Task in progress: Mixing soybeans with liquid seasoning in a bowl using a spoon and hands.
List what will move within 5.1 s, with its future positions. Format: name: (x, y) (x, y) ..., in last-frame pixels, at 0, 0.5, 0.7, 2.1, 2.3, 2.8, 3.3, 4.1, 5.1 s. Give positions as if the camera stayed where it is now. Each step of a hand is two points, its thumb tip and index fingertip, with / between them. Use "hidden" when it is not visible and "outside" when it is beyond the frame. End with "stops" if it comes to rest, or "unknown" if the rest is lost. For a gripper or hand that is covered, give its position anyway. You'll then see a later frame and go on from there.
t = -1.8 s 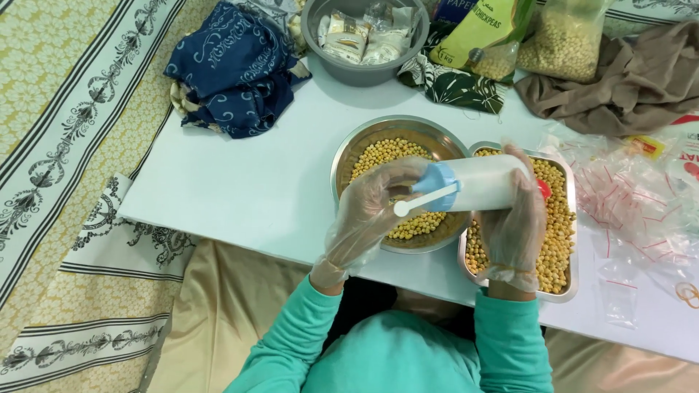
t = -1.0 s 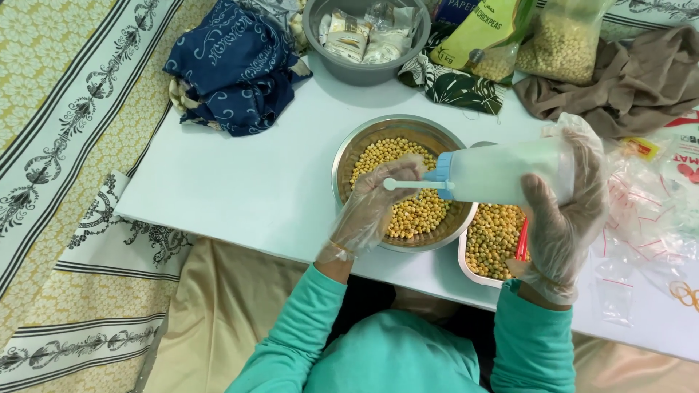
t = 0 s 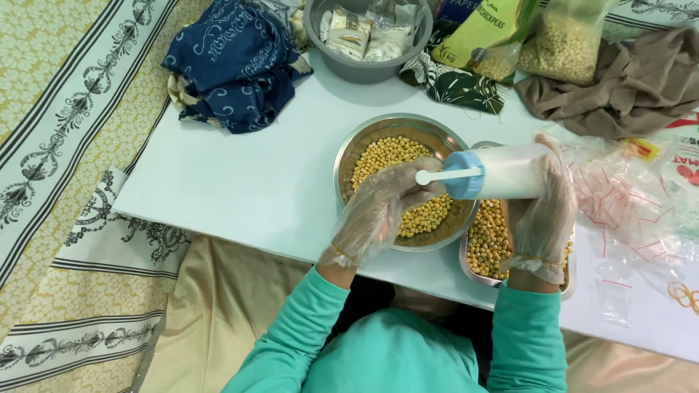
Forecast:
white squeeze bottle with blue cap: (500, 172) (507, 176) (499, 174) (515, 188) (515, 189) (515, 192) (514, 194) (504, 185) (487, 96)
left hand: (410, 172)/(432, 164) (402, 167)/(428, 170) (394, 163)/(429, 162) (434, 205)/(415, 175) (431, 209)/(423, 189) (433, 214)/(436, 210) (434, 217)/(437, 201) (439, 215)/(437, 165) (497, 115)/(493, 60)
right hand: (546, 158)/(540, 137) (562, 164)/(551, 136) (535, 169)/(555, 136) (566, 186)/(572, 150) (564, 190)/(573, 152) (568, 191)/(576, 153) (564, 196)/(573, 155) (557, 179)/(549, 149) (403, 241)/(402, 234)

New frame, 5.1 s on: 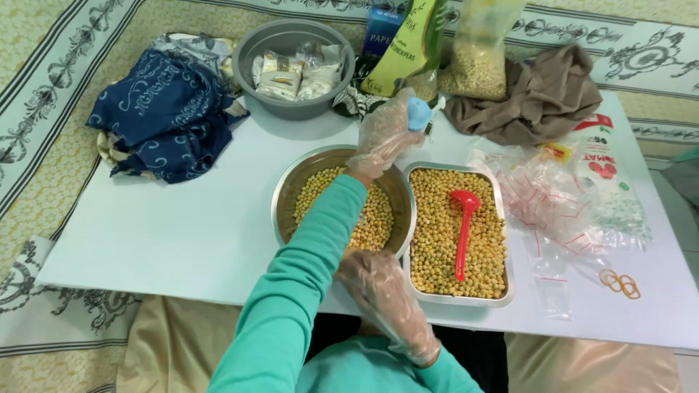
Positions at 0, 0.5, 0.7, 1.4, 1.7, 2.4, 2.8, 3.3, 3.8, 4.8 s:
round steel bowl of soybeans: (344, 213) (343, 210) (342, 213) (342, 228) stops
left hand: (421, 139)/(409, 91) (434, 132)/(410, 80) (381, 151)/(388, 125) (326, 267)/(315, 216) (313, 235)/(305, 214) (298, 215)/(306, 201) (302, 213)/(306, 200) (326, 239)/(322, 220) (324, 241)/(319, 210) (323, 248)/(321, 224)
right hand: (342, 272)/(341, 265) (340, 281)/(337, 264) (339, 281)/(334, 264) (353, 272)/(351, 231) (321, 237)/(333, 203) (336, 223)/(336, 213) (320, 264)/(304, 251) (358, 273)/(346, 225) (347, 216)/(348, 200) (343, 255)/(339, 232)

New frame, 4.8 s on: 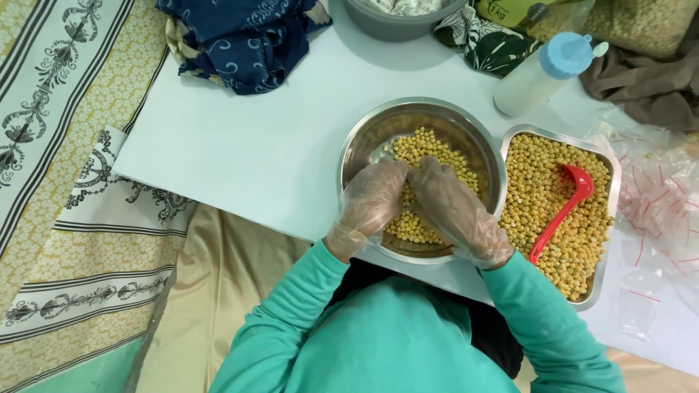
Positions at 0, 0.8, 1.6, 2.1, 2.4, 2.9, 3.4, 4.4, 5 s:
round steel bowl of soybeans: (422, 180) (422, 180) (422, 180) (431, 190) (431, 187) (434, 184) (444, 182) (458, 187) (477, 197)
rectangular steel tray of soybeans: (557, 214) (557, 214) (557, 214) (557, 214) (553, 212) (559, 211) (564, 214) (572, 220) (595, 229)
left hand: (391, 195)/(395, 169) (400, 206)/(409, 201) (421, 212)/(424, 207) (444, 231)/(431, 233) (457, 263)/(443, 255) (460, 271)/(448, 263) (468, 263)/(455, 257) (479, 272)/(465, 267) (483, 286)/(469, 266)
right hand: (413, 209)/(414, 182) (441, 224)/(430, 203) (434, 203)/(433, 179) (510, 151)/(501, 161) (511, 132)/(515, 142) (513, 127)/(517, 143) (572, 153)/(568, 160) (623, 254)/(626, 244) (665, 267)/(664, 252)

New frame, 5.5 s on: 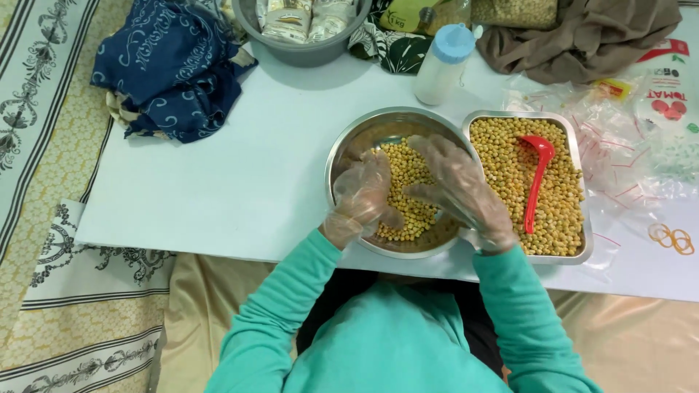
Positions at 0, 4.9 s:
left hand: (409, 199)/(394, 140) (396, 216)/(385, 177)
right hand: (398, 194)/(412, 147) (426, 221)/(425, 175)

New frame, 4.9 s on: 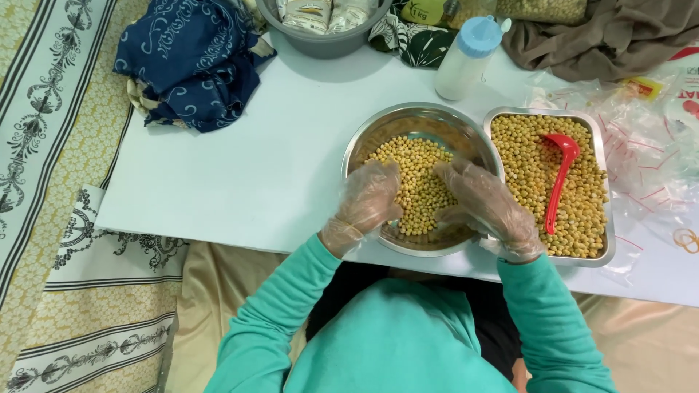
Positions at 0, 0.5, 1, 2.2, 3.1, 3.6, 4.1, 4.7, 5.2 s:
left hand: (406, 214)/(396, 174) (391, 178)/(383, 175) (401, 197)/(397, 175) (384, 190)/(386, 166) (395, 212)/(383, 196) (407, 219)/(418, 176) (412, 212)/(402, 196) (415, 194)/(411, 174) (408, 183)/(407, 156)
right hand: (437, 220)/(438, 172) (404, 194)/(404, 170) (408, 218)/(398, 182) (400, 197)/(395, 196) (442, 226)/(423, 175) (438, 180)/(432, 153) (415, 243)/(405, 190) (422, 239)/(409, 215) (425, 181)/(420, 165)

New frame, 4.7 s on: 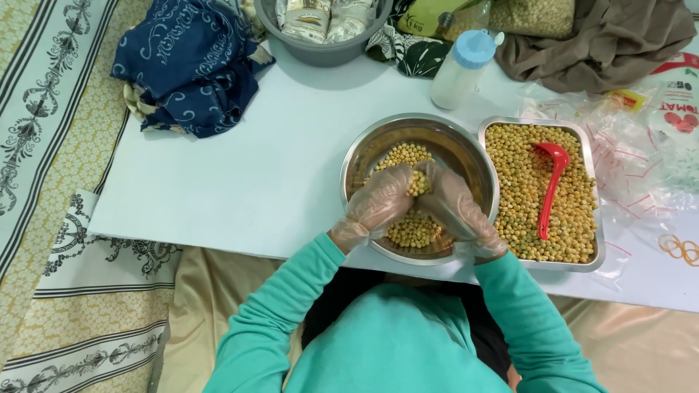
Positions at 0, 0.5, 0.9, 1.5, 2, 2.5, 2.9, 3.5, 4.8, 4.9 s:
left hand: (412, 197)/(409, 178) (406, 186)/(405, 159) (396, 201)/(396, 185) (409, 221)/(403, 181) (393, 187)/(396, 176) (413, 201)/(403, 194) (380, 197)/(384, 172) (394, 207)/(399, 187) (409, 208)/(397, 185) (403, 209)/(405, 188)
right hand: (421, 241)/(408, 218) (422, 184)/(417, 169) (415, 200)/(409, 193) (419, 219)/(412, 210) (424, 195)/(426, 169) (417, 222)/(413, 186) (392, 207)/(385, 194) (399, 205)/(414, 176) (418, 203)/(414, 189) (430, 211)/(428, 188)

